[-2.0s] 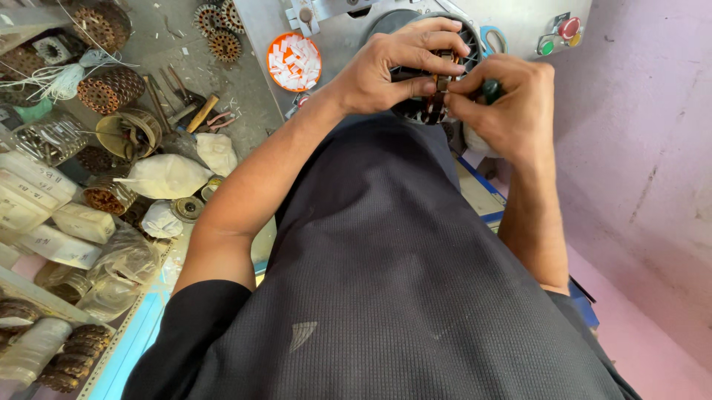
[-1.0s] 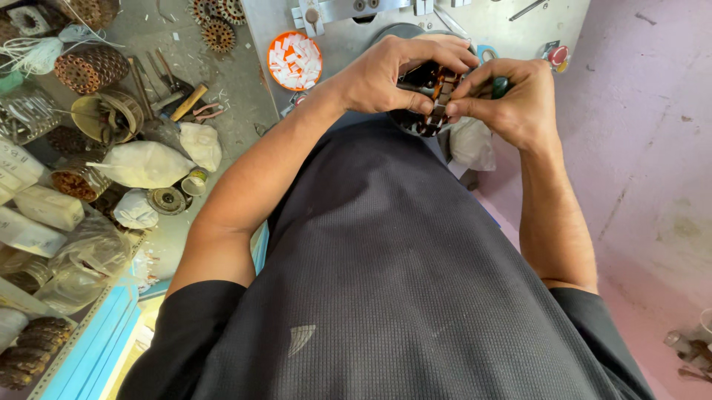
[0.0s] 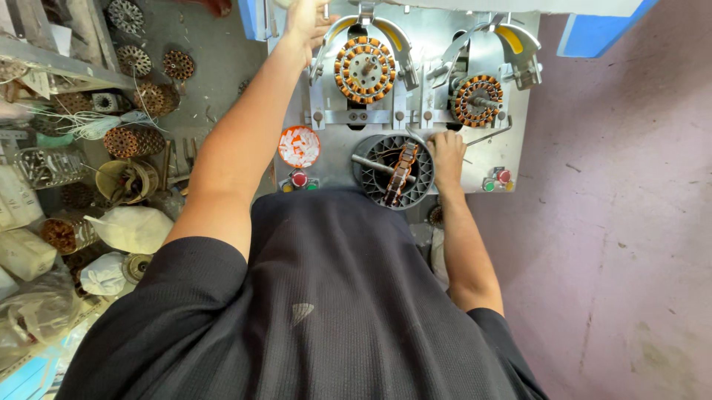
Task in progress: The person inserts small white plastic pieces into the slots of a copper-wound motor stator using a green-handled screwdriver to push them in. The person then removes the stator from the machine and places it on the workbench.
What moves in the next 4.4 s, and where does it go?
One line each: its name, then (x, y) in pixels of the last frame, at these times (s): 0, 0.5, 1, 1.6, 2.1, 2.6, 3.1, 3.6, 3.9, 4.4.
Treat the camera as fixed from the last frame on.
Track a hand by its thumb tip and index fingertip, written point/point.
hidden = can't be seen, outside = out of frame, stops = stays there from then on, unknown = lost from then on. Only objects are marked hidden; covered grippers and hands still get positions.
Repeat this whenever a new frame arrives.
copper-wound stator with shaft: (402, 173) (402, 173) (402, 173) (402, 173) (402, 173) (402, 173) (404, 158) (403, 147) (403, 155) (398, 163)
left hand: outside/(335, 9) (373, 50)/(372, 14) (373, 106)/(376, 94) (344, 25)/(345, 1) (358, 30)/(357, 4) (383, 122)/(391, 104) (396, 152)/(403, 135) (403, 145)/(405, 132) (396, 137)/(406, 129) (394, 140)/(393, 141)
right hand: (426, 142)/(431, 138) (452, 109)/(454, 107) (362, 16)/outside (364, 12)/(364, 10) (368, 28)/(365, 18) (404, 76)/(387, 68) (408, 87)/(393, 79) (424, 146)/(414, 137) (428, 140)/(413, 130) (419, 147)/(409, 145)

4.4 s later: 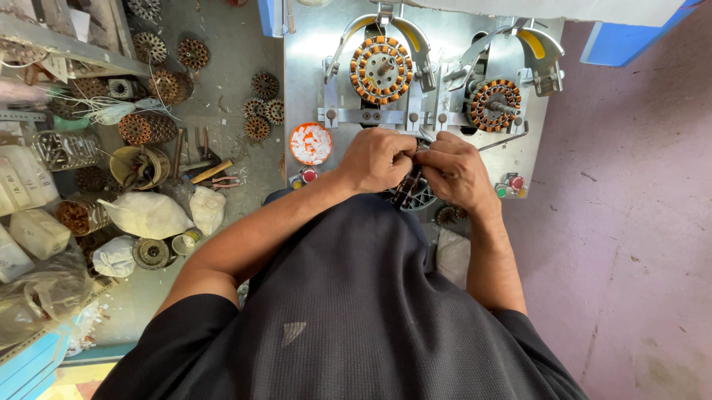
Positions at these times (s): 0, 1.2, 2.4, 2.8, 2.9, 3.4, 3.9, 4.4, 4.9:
copper-wound stator with shaft: (409, 181) (438, 163) stops
left hand: (405, 157)/(404, 159) (395, 150)/(393, 148) (382, 122)/(386, 109) (408, 84)/(403, 77) (405, 85)/(403, 79) (401, 80)/(403, 77) (390, 105)/(389, 106) (404, 78)/(409, 84) (406, 77)/(407, 71)
right hand: (430, 165)/(421, 163) (502, 167)/(506, 160) (443, 82)/(447, 59) (460, 127)/(462, 114) (469, 152)/(470, 141) (472, 172)/(475, 161) (448, 134)/(456, 117) (432, 125)/(431, 108) (427, 122)/(430, 102)

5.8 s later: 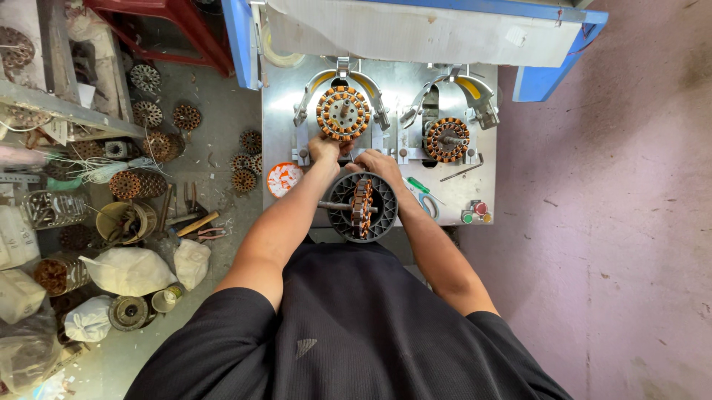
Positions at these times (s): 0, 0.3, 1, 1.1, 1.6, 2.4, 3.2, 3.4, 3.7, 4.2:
copper-wound stator with shaft: (343, 112) (343, 112) (343, 112) (343, 112) (343, 112) (343, 112) (343, 112) (343, 112) (335, 113) (313, 117)
small silver hex key: hidden hidden (355, 164) (354, 156) (357, 161) (358, 147) hidden hidden hidden hidden
left hand: (339, 130)/(340, 126) (337, 132)/(337, 127) (348, 134)/(348, 131) (347, 133)/(347, 130) (349, 133)/(347, 125) (349, 133)/(350, 126) (322, 188)/(322, 185) (310, 195)/(311, 191) (266, 201)/(266, 197) (203, 219)/(207, 215)
right hand: (345, 167)/(357, 163) (343, 170)/(357, 164) (354, 162)/(364, 164) (357, 160)/(364, 162) (363, 154)/(358, 163) (363, 155)/(377, 161) (396, 166)/(407, 168) (370, 121)/(378, 112) (344, 106)/(352, 110) (334, 108)/(336, 109)

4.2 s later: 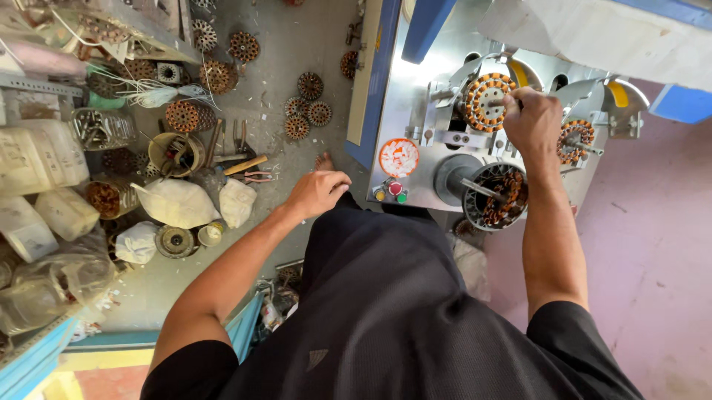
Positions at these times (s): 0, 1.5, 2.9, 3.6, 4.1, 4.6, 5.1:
copper-wound stator with shaft: (491, 102) (573, 363) (626, 256) (599, 198) stops
left hand: (345, 186)/(346, 181) (569, 361)/(550, 355) (563, 281)/(552, 280) (547, 210)/(526, 221) (458, 177)/(453, 195) (411, 161)/(407, 178) (438, 160)/(428, 173)
right hand: (510, 95)/(510, 96) (584, 379)/(574, 370) (617, 248)/(619, 249) (594, 217)/(614, 217) (495, 195)/(501, 198) (477, 176)/(475, 179) (485, 208)/(477, 204)

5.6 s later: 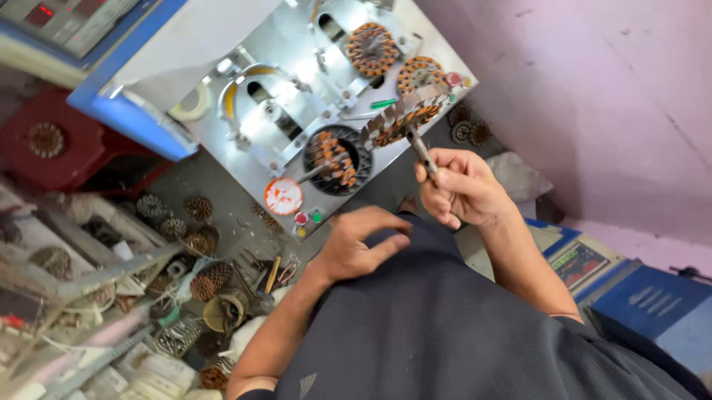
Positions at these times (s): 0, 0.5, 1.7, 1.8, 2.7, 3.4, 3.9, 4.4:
partly wound stator with empty outer slots: (405, 116) (371, 87) (364, 93) (364, 93) (359, 89) (364, 98) (364, 91) (363, 82)
left hand: (401, 240)/(400, 224) (366, 112)/(341, 86) (358, 93)/(345, 96) (358, 94)/(344, 94) (356, 92)/(344, 101) (363, 93)/(342, 95) (393, 114)/(330, 86) (391, 101)/(329, 86)
right hand: (443, 174)/(424, 178) (398, 115)/(392, 133) (354, 94)/(373, 82) (359, 89)/(369, 80) (373, 100)/(380, 105) (356, 85)/(355, 77) (366, 75)/(367, 82) (381, 90)/(372, 80)

